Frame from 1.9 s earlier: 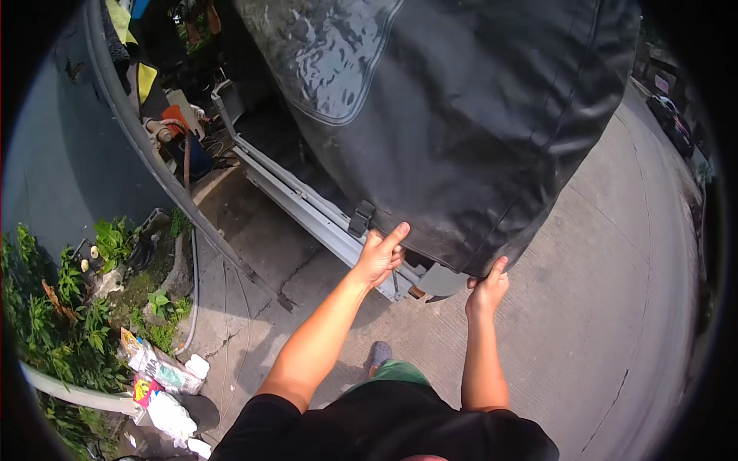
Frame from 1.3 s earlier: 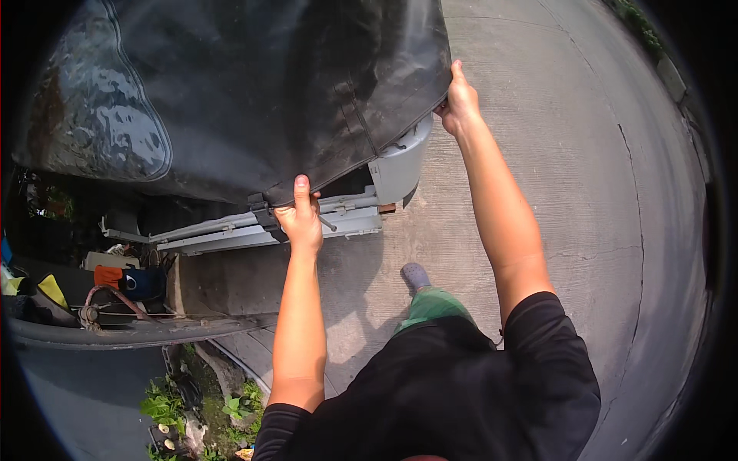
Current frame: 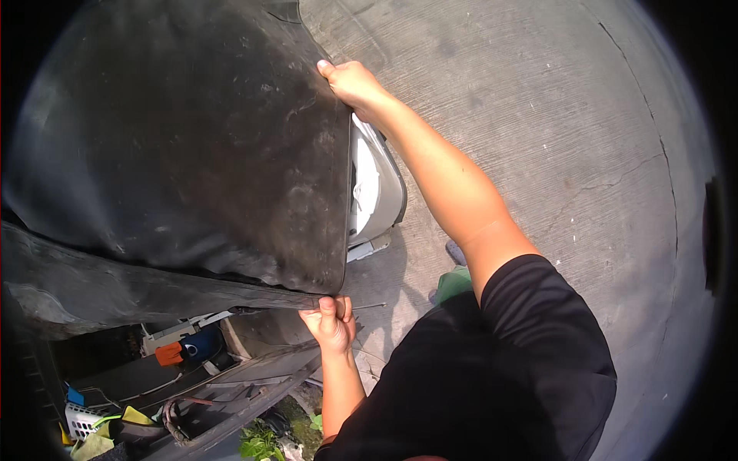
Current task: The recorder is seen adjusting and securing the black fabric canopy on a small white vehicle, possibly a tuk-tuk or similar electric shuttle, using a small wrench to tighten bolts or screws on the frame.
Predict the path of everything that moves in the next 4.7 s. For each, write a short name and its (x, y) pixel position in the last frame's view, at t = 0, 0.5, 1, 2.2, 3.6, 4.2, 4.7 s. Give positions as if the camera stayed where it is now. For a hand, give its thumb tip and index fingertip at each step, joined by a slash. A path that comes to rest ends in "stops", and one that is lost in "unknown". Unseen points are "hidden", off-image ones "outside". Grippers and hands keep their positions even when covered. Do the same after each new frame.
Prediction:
black fabric vehicle canopy: (190, 161) (190, 151) (186, 132) (145, 142) (124, 183) (118, 128) (97, 137)
small silver wrench: (362, 307) (367, 303) (384, 295) (421, 265) (435, 258) hidden hidden
left hand: (323, 297)/(317, 275) (312, 292)/(324, 259) (325, 298)/(337, 274) (359, 288)/(371, 283) (369, 278)/(372, 270) (308, 305)/(305, 271) (289, 242)/(289, 216)
right hand: (321, 62)/(320, 83) (323, 63)/(323, 83) (298, 25)/(296, 44) (282, 21)/(290, 41) (379, 137)/(397, 139) (426, 190)/(428, 174) (367, 193)/(375, 204)

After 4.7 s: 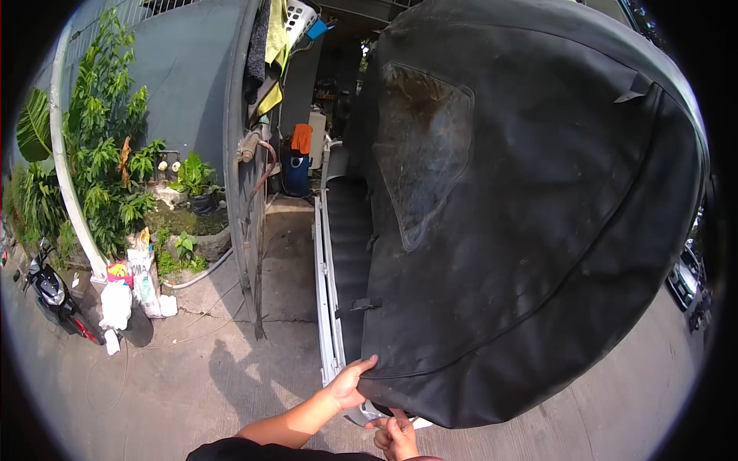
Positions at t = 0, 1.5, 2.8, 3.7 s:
black fabric vehicle canopy: (519, 219) (518, 240) (494, 301) (415, 296)
small silver wrench: hidden hidden outside (313, 418)
left hand: (375, 356)/(392, 359) (356, 341)/(359, 354) (344, 361)/(332, 387) (314, 351)/(313, 362)
right hand: (389, 417)/(378, 417) (381, 431)/(381, 428) (399, 447)/(396, 448) (316, 397)/(328, 380)

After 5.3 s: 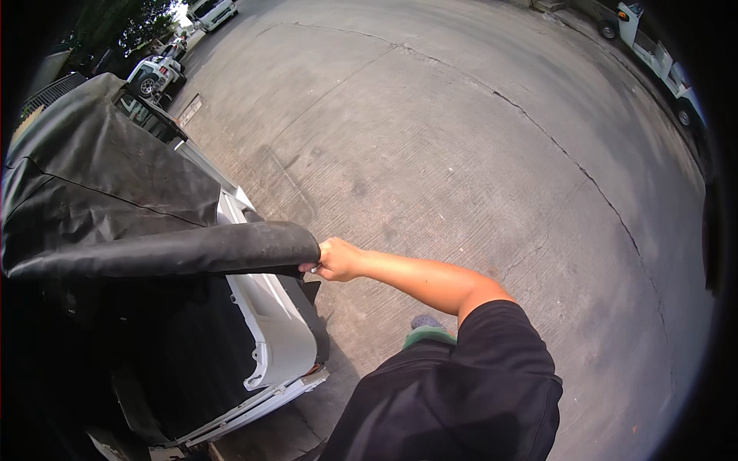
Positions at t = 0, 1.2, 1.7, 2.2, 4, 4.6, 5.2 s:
black fabric vehicle canopy: (133, 213) (171, 323) (191, 344) (205, 345) (262, 361) (258, 350) (207, 353)
small silver wrench: (314, 270) (330, 331) (287, 329) (299, 360) (285, 332) (285, 312) (264, 331)
left hand: (82, 439)/(79, 417) (275, 353)/(288, 354) (242, 370)/(248, 365) (261, 379)/(263, 369) (231, 378)/(235, 366) (238, 367)/(228, 366) (239, 363)/(251, 363)
right hand: (307, 272)/(303, 268) (309, 328)/(316, 337) (241, 285)/(255, 303) (256, 310)/(267, 327) (267, 322)/(254, 319) (271, 308)/(267, 311) (245, 347)/(255, 317)

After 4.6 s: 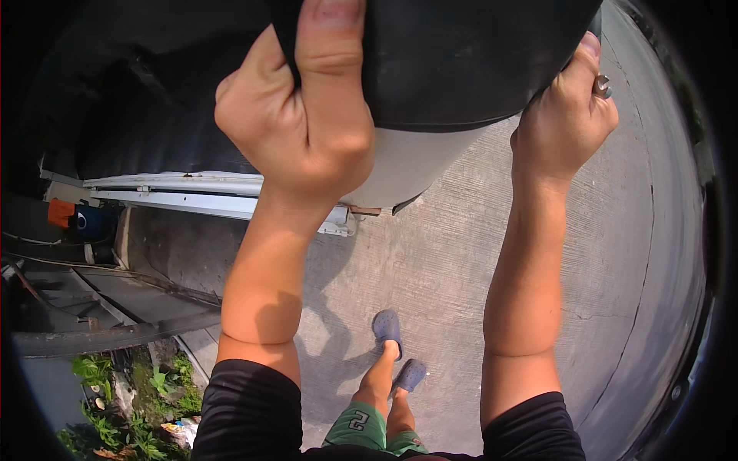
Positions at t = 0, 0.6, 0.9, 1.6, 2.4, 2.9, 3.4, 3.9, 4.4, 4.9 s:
black fabric vehicle canopy: (432, 58) outside outside outside hidden hidden hidden outside outside outside
small silver wrench: (601, 86) hidden outside (508, 23) (471, 44) (502, 44) (509, 128) (512, 253) (467, 242) (345, 251)
left hand: (316, 37)/outside (352, 19)/(351, 74) (353, 35)/(357, 67) (374, 36)/(378, 56) (314, 39)/(338, 34) (338, 68)/(316, 39) (428, 54)/(407, 78) (406, 54)/(387, 85) (419, 66)/(398, 89) (446, 102)/(419, 111)

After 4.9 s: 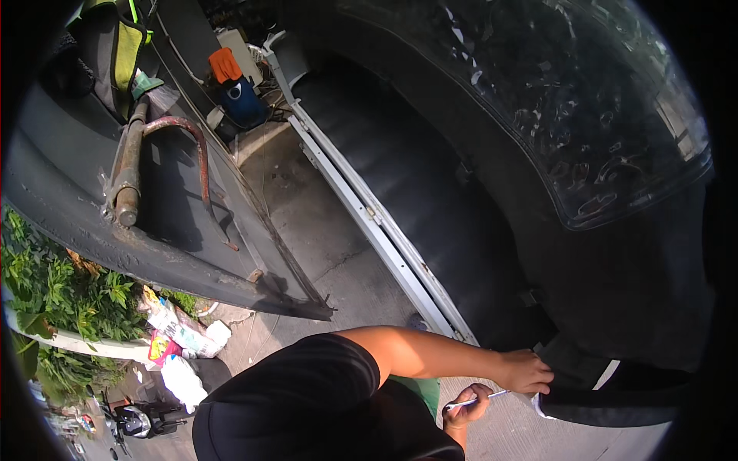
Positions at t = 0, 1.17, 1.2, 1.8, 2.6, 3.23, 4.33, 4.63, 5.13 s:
black fabric vehicle canopy: (577, 196) (417, 19) (417, 19) (417, 19) (417, 19) (417, 19) (445, 6) outside (468, 2)
small silver wrench: (475, 400) (408, 191) (408, 189) (359, 137) (339, 158) hidden (284, 77) (286, 78) (290, 85)
left hand: (543, 392)/(536, 380) (308, 289)/(308, 293) (306, 293)/(306, 296) (287, 273)/(287, 278) (303, 174)/(307, 179) (278, 142)/(274, 154) (296, 114)/(297, 115) (299, 114)/(300, 115) (306, 112)/(303, 117)
right hand: (469, 389)/(475, 385) (397, 189)/(405, 179) (396, 189)/(405, 180) (348, 140)/(357, 133) (333, 157)/(352, 149) (309, 102)/(305, 113) (295, 68)/(291, 81) (296, 69)/(293, 81) (299, 75)/(297, 88)

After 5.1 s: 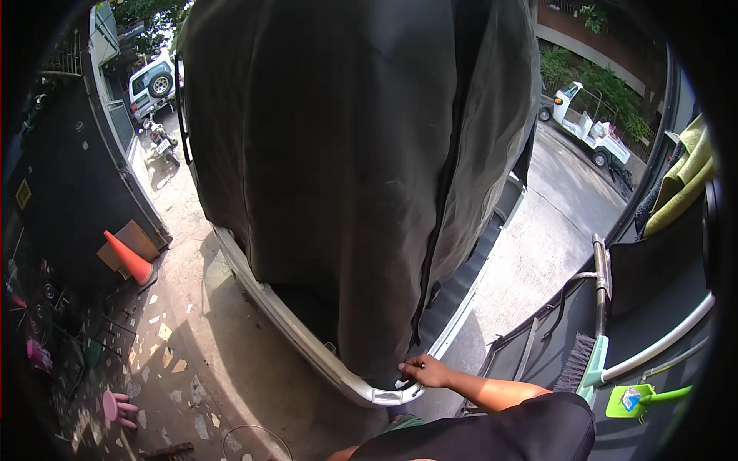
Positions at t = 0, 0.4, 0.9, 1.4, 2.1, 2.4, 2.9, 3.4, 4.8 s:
black fabric vehicle canopy: (357, 167) (357, 156) (355, 160) (339, 195) (348, 210) (333, 214) (347, 254) (362, 221) (346, 157)
small silver wrench: (408, 377) (408, 382) (424, 389) (427, 393) (431, 397) (440, 368) hidden hidden (455, 379)
left hand: (341, 417)/(343, 423) (337, 409)/(346, 415) (337, 337)/(365, 327) (298, 397)/(310, 373) (318, 377)/(330, 375) (349, 371)/(355, 370) (355, 383)/(356, 393) (355, 387)/(358, 397) (295, 334)/(305, 337)
right hand: (401, 364)/(404, 373) (408, 343)/(405, 353) (401, 371)/(394, 362) (403, 415)/(401, 412) (423, 384)/(418, 384) (426, 360)/(429, 357) (434, 378)/(431, 382) (437, 385)/(432, 389) (451, 377)/(453, 382)

